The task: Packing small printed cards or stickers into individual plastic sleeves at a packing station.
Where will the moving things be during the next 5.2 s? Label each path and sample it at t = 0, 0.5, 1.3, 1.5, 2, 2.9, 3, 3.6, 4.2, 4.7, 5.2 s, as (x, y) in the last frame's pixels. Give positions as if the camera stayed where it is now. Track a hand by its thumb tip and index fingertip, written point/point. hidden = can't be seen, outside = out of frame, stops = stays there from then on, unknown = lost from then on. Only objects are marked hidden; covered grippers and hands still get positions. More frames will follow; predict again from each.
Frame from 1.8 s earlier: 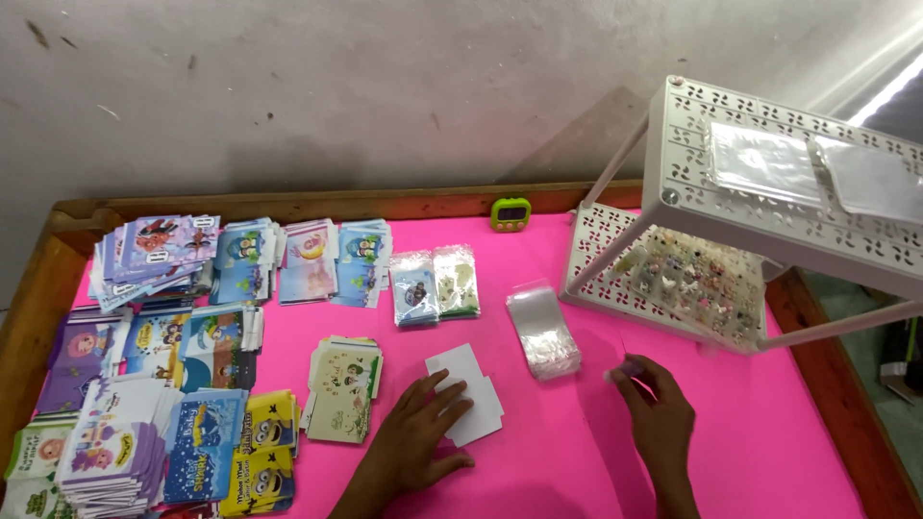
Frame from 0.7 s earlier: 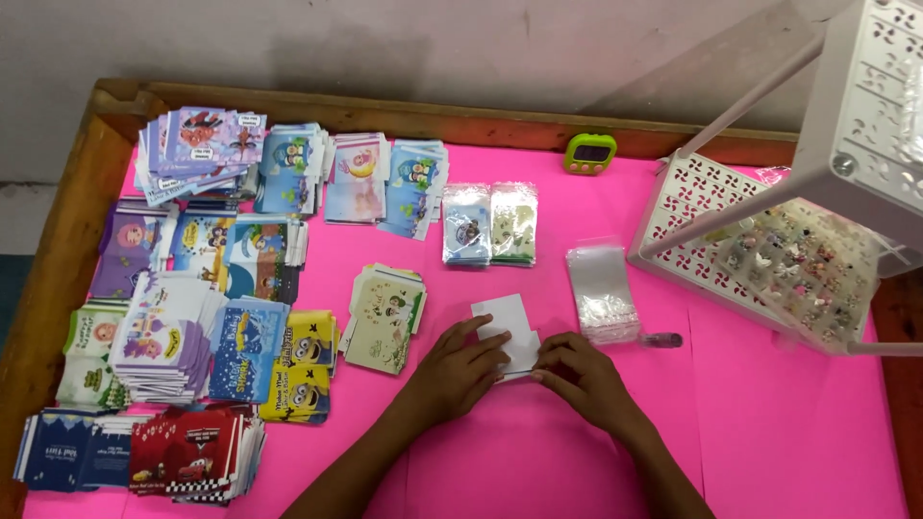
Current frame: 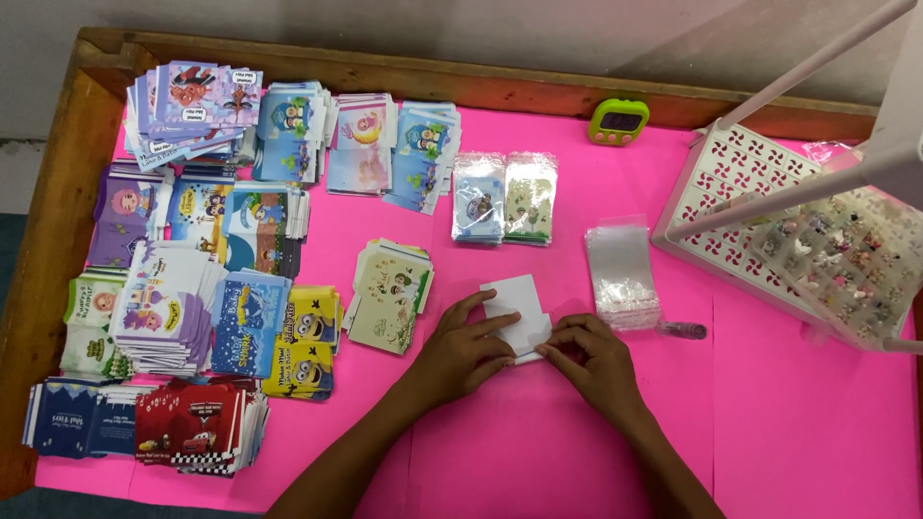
left hand: (512, 359)/(510, 355) (503, 361)/(519, 358) (503, 362)/(522, 361) (506, 363)/(522, 360) (507, 363)/(523, 360) (494, 370)/(521, 359) stops
right hand: (542, 348)/(549, 343) (543, 345)/(550, 342) (547, 350)/(553, 334) (548, 352)/(553, 335) (549, 353)/(555, 335) (562, 351)/(558, 333) (552, 355)/(553, 340) (512, 370)/(527, 393) (547, 361)/(559, 388) (552, 362)/(561, 386) (539, 365)/(550, 387)

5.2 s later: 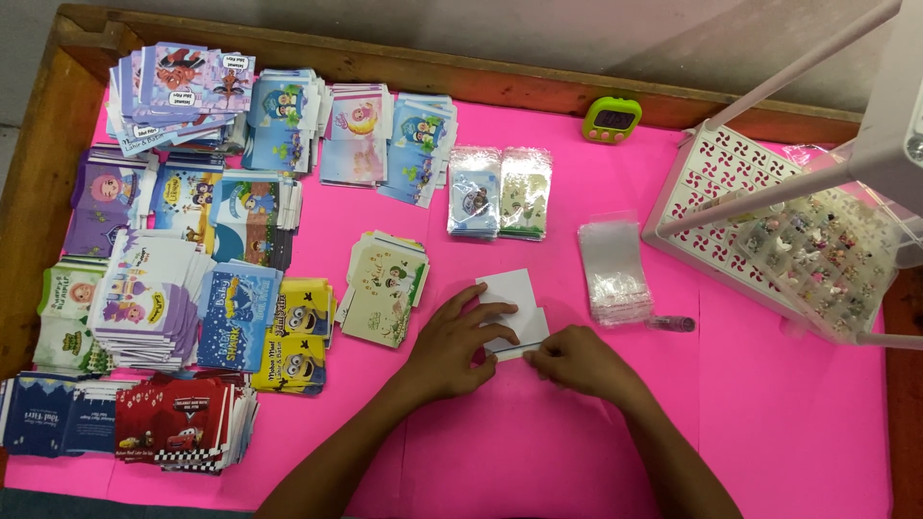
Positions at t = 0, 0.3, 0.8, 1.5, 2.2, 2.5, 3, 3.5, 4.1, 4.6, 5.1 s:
pale green printed paper envelope with white inside: (512, 313) (512, 313) (514, 316) (513, 347) (506, 348) (504, 348) (503, 349) (499, 349) (496, 348) stops
left hand: (491, 361)/(510, 343) (492, 361)/(512, 335) (515, 370)/(516, 334) (516, 347)/(510, 310) (509, 337)/(513, 318) (495, 339)/(513, 320) (495, 342)/(513, 322) (494, 345)/(511, 325) (490, 344)/(499, 324) (488, 351)/(505, 323) (487, 354)/(495, 328)
right hand: (532, 359)/(543, 381) (540, 357)/(551, 378) (555, 342)/(573, 365) (525, 344)/(531, 309) (546, 345)/(533, 320) (553, 349)/(532, 323) (548, 344)/(533, 320) (551, 346)/(526, 315) (554, 342)/(542, 315) (511, 311)/(533, 348) (518, 315)/(548, 343)

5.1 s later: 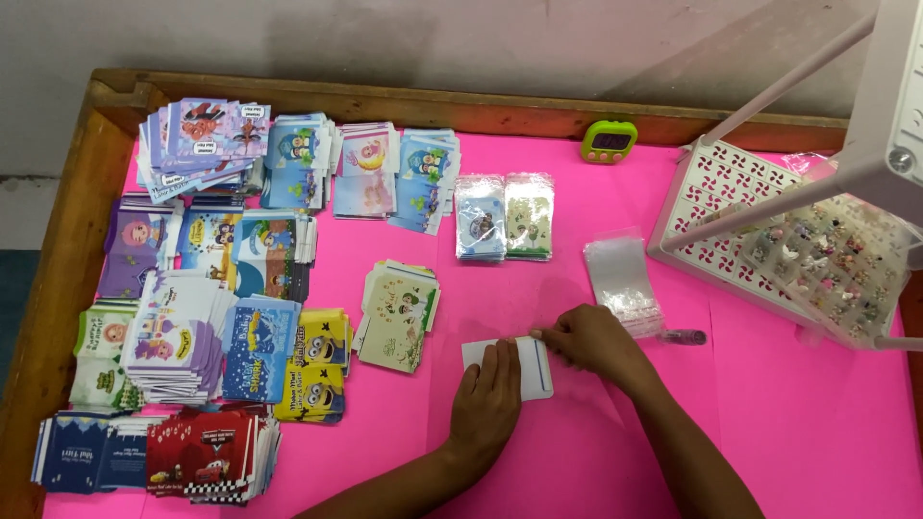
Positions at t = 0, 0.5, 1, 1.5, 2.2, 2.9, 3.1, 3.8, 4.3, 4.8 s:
pale green printed paper envelope with white inside: (508, 369) (507, 370) (507, 370) (510, 369) (529, 397) (532, 399) (535, 397) (525, 407) (522, 385) (530, 366)
left hand: (503, 371)/(509, 345) (508, 373)/(509, 355) (505, 373)/(513, 345) (537, 377)/(513, 339) (524, 362)/(519, 354) (516, 380)/(506, 376) (514, 382)/(506, 377) (518, 359)/(515, 362) (502, 339)/(496, 348) (506, 343)/(510, 324)
right hand: (532, 331)/(563, 357) (512, 341)/(537, 357) (535, 337)/(560, 356) (549, 329)/(552, 318) (539, 358)/(535, 351) (537, 359)/(534, 357) (542, 352)/(539, 352) (535, 371)/(523, 367) (564, 358)/(554, 352) (574, 331)/(562, 320)

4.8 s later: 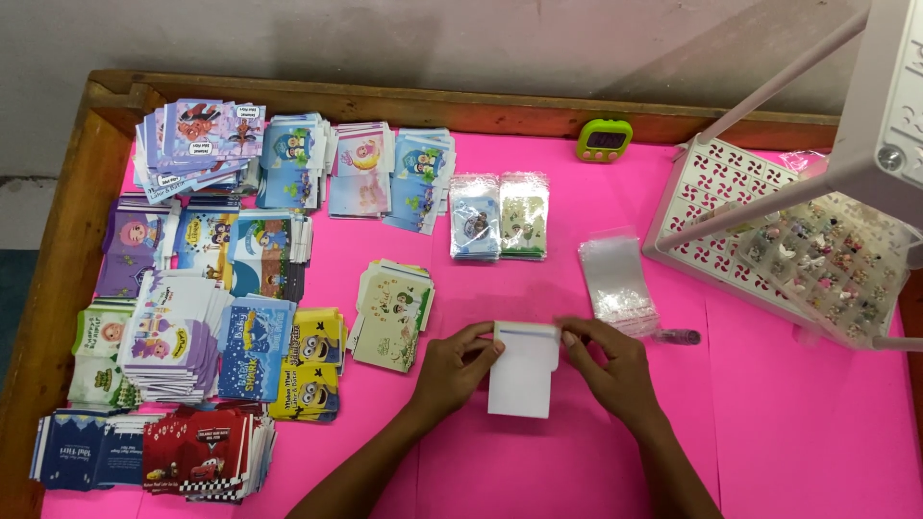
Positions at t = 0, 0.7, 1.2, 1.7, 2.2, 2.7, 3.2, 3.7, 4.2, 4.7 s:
pale green printed paper envelope with white inside: (522, 369) (534, 346) (535, 343) (537, 349) (531, 336) stops
left hand: (498, 345)/(503, 327) (506, 367)/(510, 321) (510, 359)/(507, 327) stops
right hand: (566, 334)/(554, 323) (537, 357)/(543, 346) (546, 347)/(557, 327) (547, 346)/(569, 321) (535, 352)/(564, 306) (532, 354)/(552, 315) (532, 353)/(554, 312) (533, 357)/(561, 297) (518, 362)/(546, 307) (528, 358)/(548, 309)

